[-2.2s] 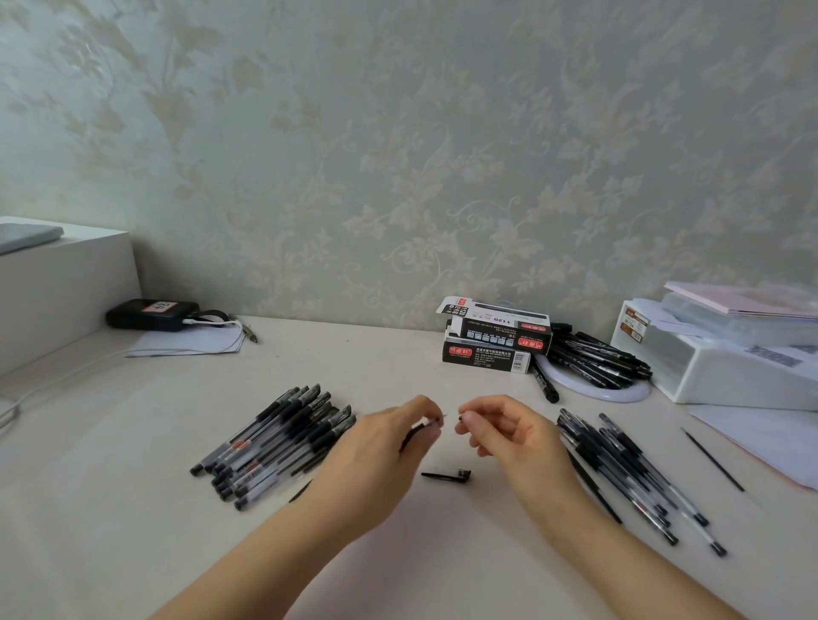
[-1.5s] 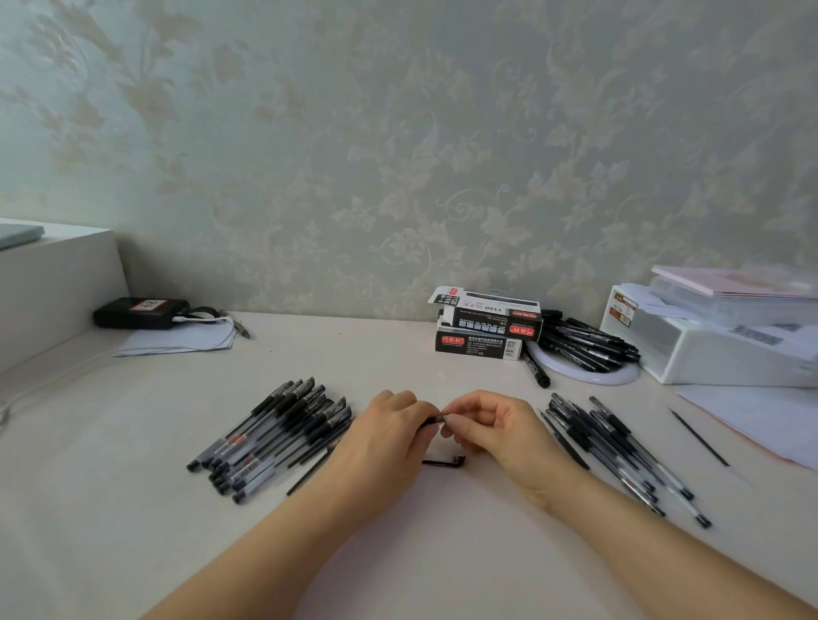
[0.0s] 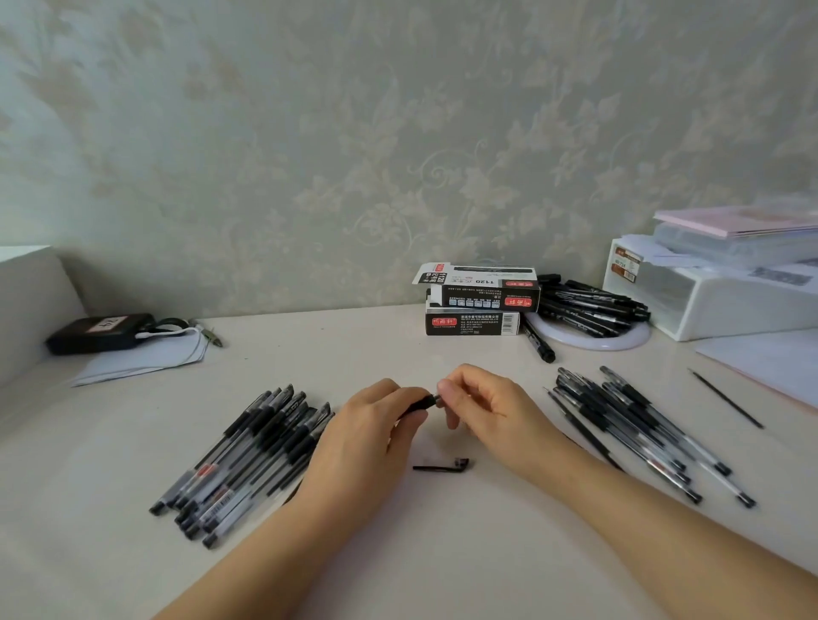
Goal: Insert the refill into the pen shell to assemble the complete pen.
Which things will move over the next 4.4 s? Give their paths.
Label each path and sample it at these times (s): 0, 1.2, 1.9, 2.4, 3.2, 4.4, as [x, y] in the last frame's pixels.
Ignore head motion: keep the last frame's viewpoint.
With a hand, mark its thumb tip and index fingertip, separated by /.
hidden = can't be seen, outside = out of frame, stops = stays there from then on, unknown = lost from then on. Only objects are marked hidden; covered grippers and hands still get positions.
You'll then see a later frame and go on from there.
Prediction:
clear pen barrel with black grip: [414, 407] [393, 406] [404, 415] [405, 415] hidden hidden
black pen cap with clip: [444, 467] [464, 387] [449, 399] [448, 400] hidden hidden
left hand: [423, 408]/[439, 398] [404, 403]/[416, 397] [423, 412]/[419, 419] [423, 411]/[419, 420] [284, 408]/[284, 408] [414, 427]/[410, 427]
right hand: [440, 382]/[444, 411] [457, 391]/[452, 387] [443, 404]/[438, 402] [443, 407]/[438, 403] [445, 400]/[438, 397] [572, 396]/[562, 372]

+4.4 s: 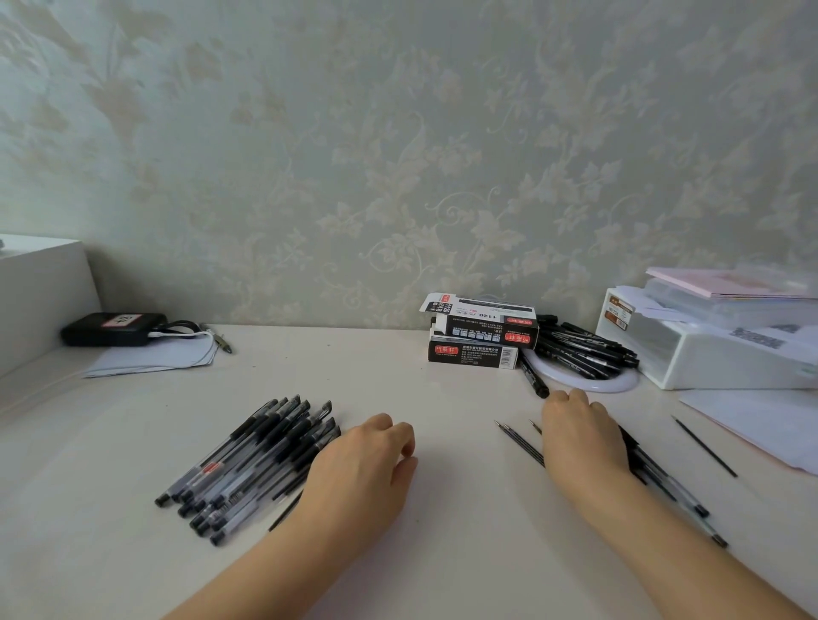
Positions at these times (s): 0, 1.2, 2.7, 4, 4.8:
left hand: [416, 446]/[411, 446] [417, 429]/[418, 434] [428, 431]/[424, 431] [424, 426]/[421, 432] [408, 427]/[430, 406]
right hand: [564, 432]/[556, 408] [435, 416]/[431, 419] [429, 417]/[430, 437] [431, 414]/[432, 425] [423, 464]/[421, 458]

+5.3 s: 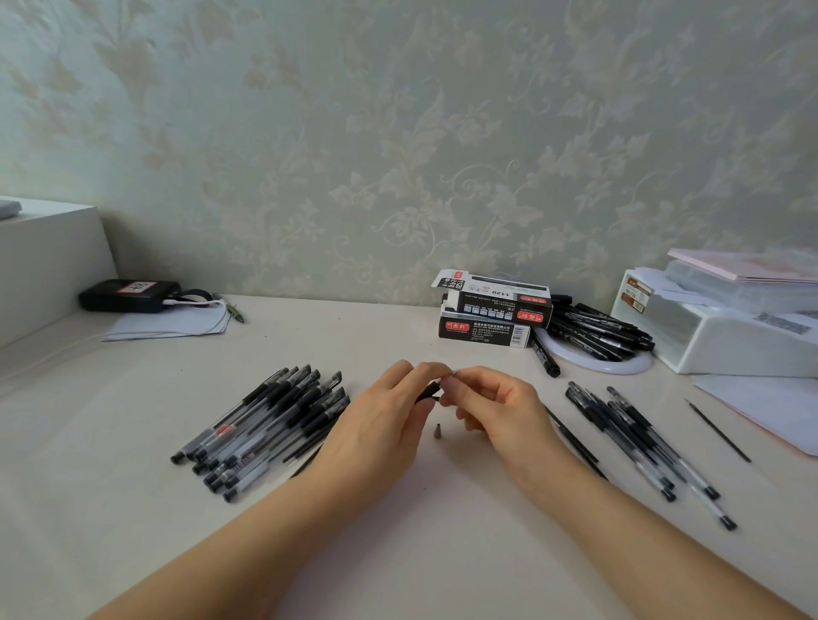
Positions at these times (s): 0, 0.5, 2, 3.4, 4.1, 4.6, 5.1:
clear pen barrel with black grip: [426, 392] [425, 397] [361, 417] [411, 407] [403, 406] [410, 417] [419, 412]
small metal pen tip cone: [437, 431] [437, 431] [437, 431] [437, 431] [439, 415] [441, 404] [446, 405]
thin black ink refill: [446, 380] [460, 378] hidden [556, 419] stops
thin black ink refill: [307, 463] [307, 463] hidden [460, 376] [433, 387] hidden hidden
left hand: [426, 399]/[451, 374] [428, 399]/[452, 375] [365, 410]/[348, 414] [440, 395]/[434, 400] [430, 391]/[442, 385] [438, 406]/[441, 404] [433, 410]/[447, 412]
right hand: [441, 381]/[435, 382] [497, 355]/[488, 362] [469, 385]/[464, 379] [439, 386]/[434, 390] [440, 399]/[446, 405] [441, 401]/[438, 397] [443, 378]/[446, 421]

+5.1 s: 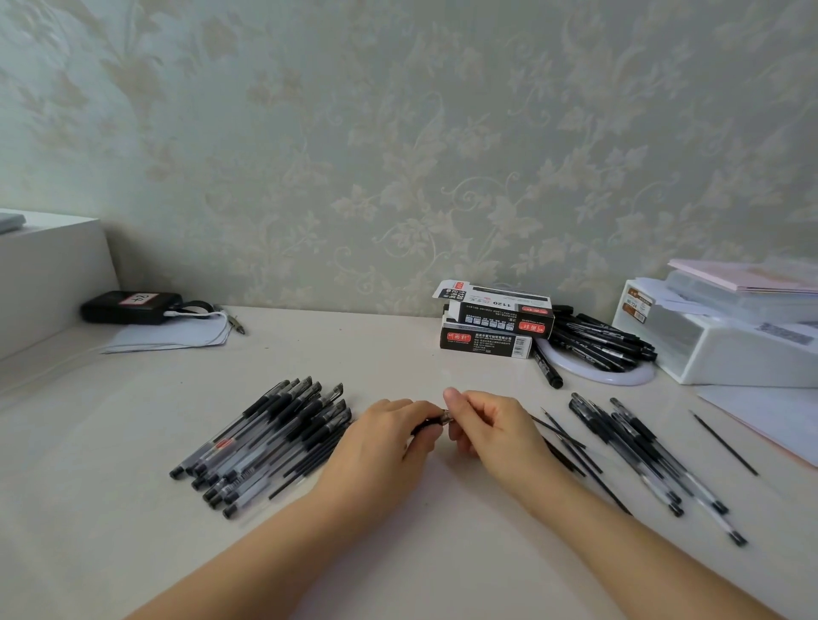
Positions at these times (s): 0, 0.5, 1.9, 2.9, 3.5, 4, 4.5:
clear pen barrel with black grip: [422, 424] [420, 422] [417, 421] [409, 424] [413, 426] [342, 375] hidden
black pen cap with clip: hidden hidden hidden [451, 416] [441, 427] [367, 370] hidden
left hand: [436, 423]/[449, 424] [438, 420]/[446, 422] [440, 423]/[433, 421] [426, 421]/[426, 413] [429, 425]/[431, 425] [349, 367]/[347, 366] [292, 384]/[304, 383]
right hand: [445, 390]/[448, 434] [443, 391]/[456, 439] [443, 402]/[456, 438] [442, 421]/[431, 419] [439, 429]/[431, 424] [451, 400]/[446, 390] [448, 405]/[442, 398]

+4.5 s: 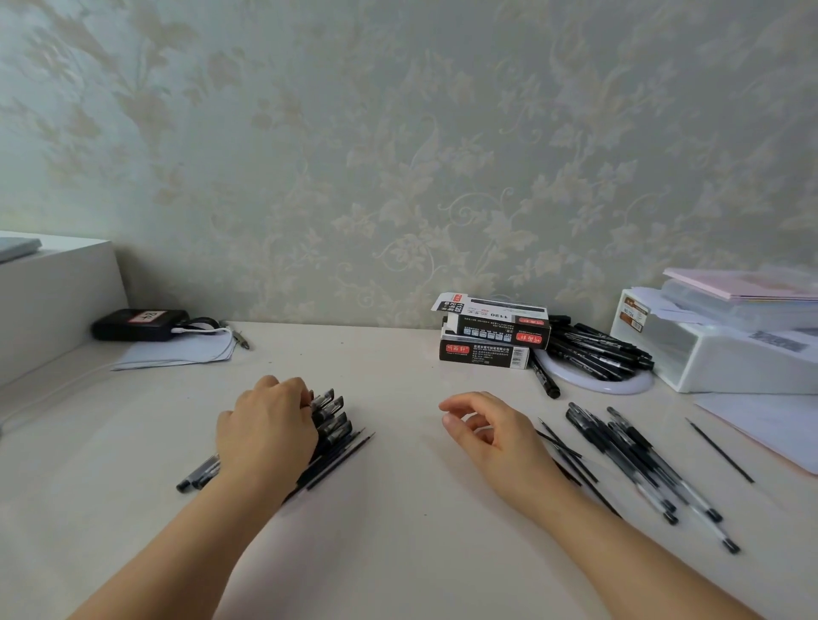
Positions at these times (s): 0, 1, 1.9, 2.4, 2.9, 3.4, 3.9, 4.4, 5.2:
clear pen barrel with black grip: hidden hidden [459, 475] [420, 441] [421, 438] [423, 435] [423, 438] [418, 452] [389, 420]
black pen cap with clip: hidden hidden [473, 406] [454, 429] hidden hidden hidden [461, 403] [470, 419]
small metal pen tip cone: hidden hidden hidden hidden hidden hidden hidden [438, 447] [413, 406]
thin black ink refill: hidden hidden hidden hidden hidden hidden hidden [411, 535] [364, 549]
left hand: [294, 398]/[305, 397] [413, 438]/[418, 448] [435, 431]/[414, 452] [434, 433]/[427, 451] [440, 426]/[409, 451] [440, 429]/[424, 444] [449, 428]/[427, 449] [468, 500]/[406, 456] [412, 415]/[378, 431]
right hand: [446, 417]/[440, 410] [569, 407]/[580, 421] [460, 391]/[463, 408] [433, 429]/[433, 440] [438, 418]/[434, 437] [439, 419]/[435, 438] [443, 414]/[437, 436] [468, 399]/[459, 406] [373, 516]/[371, 527]

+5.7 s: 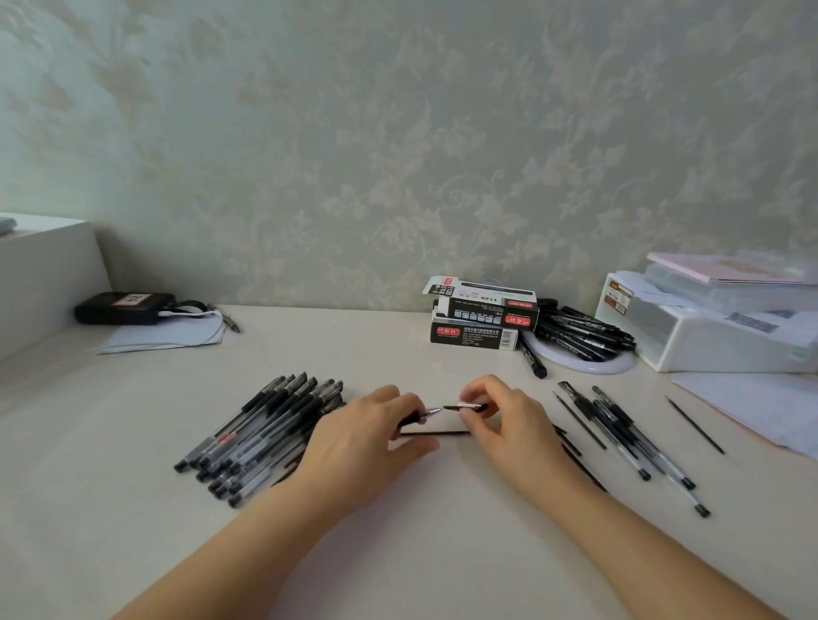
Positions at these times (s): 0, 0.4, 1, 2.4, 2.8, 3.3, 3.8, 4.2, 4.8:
clear pen barrel with black grip: [408, 418] [389, 418] [427, 425] [420, 418] [417, 417] [418, 413] [415, 405] [416, 403] [380, 408]
small metal pen tip cone: [433, 412] [410, 412] [442, 420] [439, 413] [437, 413] [439, 421] [442, 429] stops
thin black ink refill: hidden hidden hidden hidden hidden [433, 409] [429, 398] [446, 386] hidden
thin black ink refill: [433, 433] [427, 423] hidden hidden hidden hidden hidden hidden [402, 420]
left hand: [439, 437]/[419, 415] [400, 421]/[389, 423] [442, 427]/[420, 415] [429, 414]/[426, 438] [431, 414]/[430, 423] [426, 411]/[434, 408] [417, 403]/[438, 386] [431, 401]/[441, 365] [389, 412]/[374, 416]
right hand: [462, 409]/[460, 400] [467, 410]/[467, 413] [434, 398]/[438, 425] [437, 403]/[432, 398] [432, 404]/[431, 399] [460, 395]/[458, 391] [432, 425]/[430, 420] [473, 363]/[466, 369] [501, 395]/[510, 401]

